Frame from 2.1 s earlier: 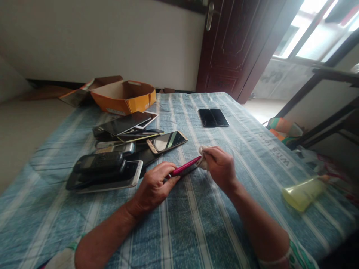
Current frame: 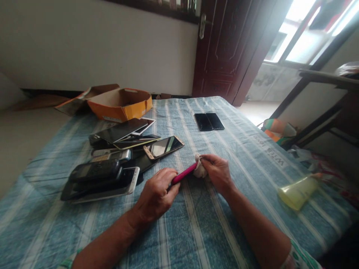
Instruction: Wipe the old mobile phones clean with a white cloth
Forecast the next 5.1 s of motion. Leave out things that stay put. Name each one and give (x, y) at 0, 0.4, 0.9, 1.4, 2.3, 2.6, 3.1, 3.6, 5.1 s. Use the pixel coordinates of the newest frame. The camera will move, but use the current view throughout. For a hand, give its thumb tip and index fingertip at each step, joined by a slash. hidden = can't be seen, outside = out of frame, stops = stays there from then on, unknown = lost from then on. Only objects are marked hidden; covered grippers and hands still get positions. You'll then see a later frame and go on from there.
pink mobile phone: (183, 174) (185, 168) (188, 159) (168, 170) (171, 161) (171, 160) (165, 167) (166, 168) (176, 164)
white cloth: (199, 167) (195, 170) (202, 160) (177, 172) (177, 152) (178, 152) (172, 155) (174, 156) (181, 153)
left hand: (178, 181)/(181, 181) (188, 170)/(186, 174) (189, 161)/(192, 162) (170, 173)/(175, 170) (177, 162)/(180, 160) (172, 165)/(177, 162) (171, 167)/(176, 164) (171, 167)/(176, 166) (174, 168)/(179, 166)
right hand: (201, 159)/(198, 158) (197, 163)/(191, 164) (204, 152)/(201, 150) (180, 170)/(170, 170) (181, 160)/(170, 155) (183, 160)/(172, 155) (178, 170)/(165, 159) (181, 171)/(168, 162) (186, 162)/(176, 155)

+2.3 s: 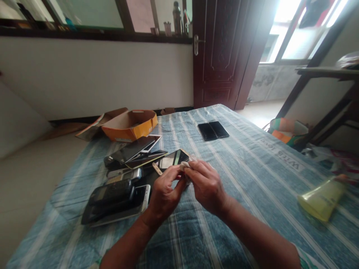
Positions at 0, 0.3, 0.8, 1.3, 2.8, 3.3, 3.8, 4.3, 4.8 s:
pink mobile phone: (181, 176) (181, 175) (176, 182) (177, 183) (185, 178) (189, 176) (186, 179) (187, 175) (186, 175)
white cloth: (186, 166) (186, 166) (181, 170) (182, 171) (189, 167) (198, 177) (189, 168) (195, 182) (196, 179)
left hand: (187, 176)/(189, 173) (182, 180)/(186, 176) (181, 181)/(185, 178) (182, 182)/(186, 180) (184, 183)/(189, 179) (185, 184)/(188, 182) (186, 183)/(189, 181) (184, 183)/(187, 180) (183, 182)/(188, 177)
right hand: (190, 174)/(179, 170) (192, 174)/(181, 169) (188, 184)/(174, 175) (191, 185)/(178, 178) (195, 175)/(185, 169) (201, 168)/(190, 167) (196, 175)/(184, 171) (199, 173)/(189, 169) (199, 170)/(191, 164)

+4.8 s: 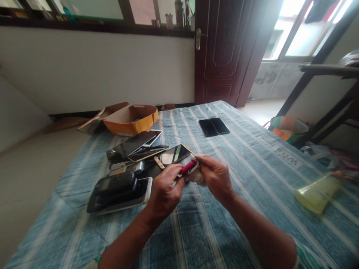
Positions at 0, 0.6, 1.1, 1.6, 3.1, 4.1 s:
pink mobile phone: (187, 168) (179, 171) (177, 175) (178, 177) (186, 173) (179, 175)
white cloth: (196, 173) (192, 174) (189, 170) (189, 165) (198, 164) (182, 170)
left hand: (184, 175)/(188, 170) (180, 176)/(184, 172) (185, 176)/(186, 175) (178, 182)/(180, 182) (182, 178)/(184, 178) (181, 176)/(184, 179)
right hand: (199, 164)/(191, 157) (194, 170)/(185, 164) (194, 173)/(182, 166) (193, 173)/(184, 169) (201, 167)/(193, 163) (188, 176)/(181, 171)

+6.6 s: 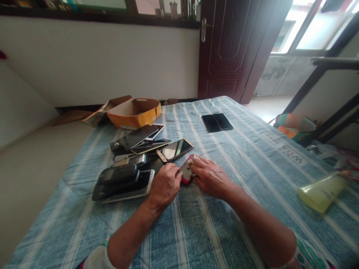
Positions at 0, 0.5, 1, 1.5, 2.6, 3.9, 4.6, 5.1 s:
white cloth: (192, 167) (186, 163) (186, 164) (185, 165) (195, 162) (187, 163) stops
left hand: (181, 173)/(182, 175) (188, 181)/(183, 173) (185, 181)/(182, 175) stops
right hand: (193, 176)/(189, 171) (186, 170)/(183, 167) (184, 177)/(179, 172) (184, 179)/(178, 175) (195, 171)/(189, 166) (182, 178)/(178, 176) (183, 178)/(178, 176) (185, 178)/(179, 175)

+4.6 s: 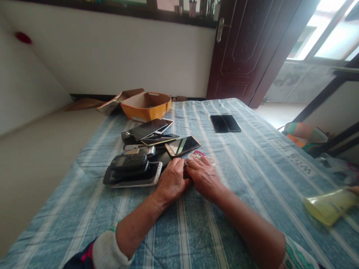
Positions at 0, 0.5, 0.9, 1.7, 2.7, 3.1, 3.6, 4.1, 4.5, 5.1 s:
white cloth: (194, 158) (195, 158) (201, 161) (201, 156) (197, 150) (196, 150) (201, 154) (202, 161) (195, 169) (200, 165)
right hand: (188, 173)/(183, 170) (190, 173)/(185, 170) (194, 175)/(189, 172) (204, 162)/(198, 158) (195, 159)/(190, 156) (193, 159)/(190, 159) (204, 159)/(198, 154) (201, 169)/(199, 169) (196, 178)/(194, 181) (202, 170)/(198, 172)

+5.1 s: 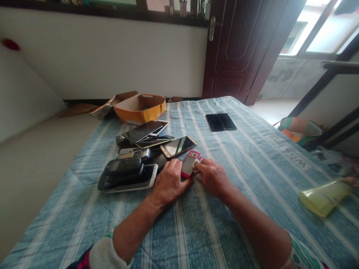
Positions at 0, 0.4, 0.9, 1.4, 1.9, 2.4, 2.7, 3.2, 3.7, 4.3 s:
white cloth: (196, 166) (201, 167) (200, 163) (199, 160) (195, 162) (190, 166) stops
left hand: (190, 177)/(185, 170) (190, 178)/(185, 169) (190, 173)/(185, 170) (190, 175)/(186, 172) (189, 174)/(186, 171) (188, 175)/(185, 170) (184, 175)/(185, 166) (184, 180)/(181, 166) (183, 180)/(183, 166) (186, 173)/(185, 167)
right hand: (199, 170)/(195, 172) (204, 170)/(203, 171) (209, 169)/(199, 166) (202, 163)/(199, 167) (197, 167)/(195, 170) (190, 173)/(188, 176) (189, 174)/(187, 176) (190, 173)/(184, 169) stops

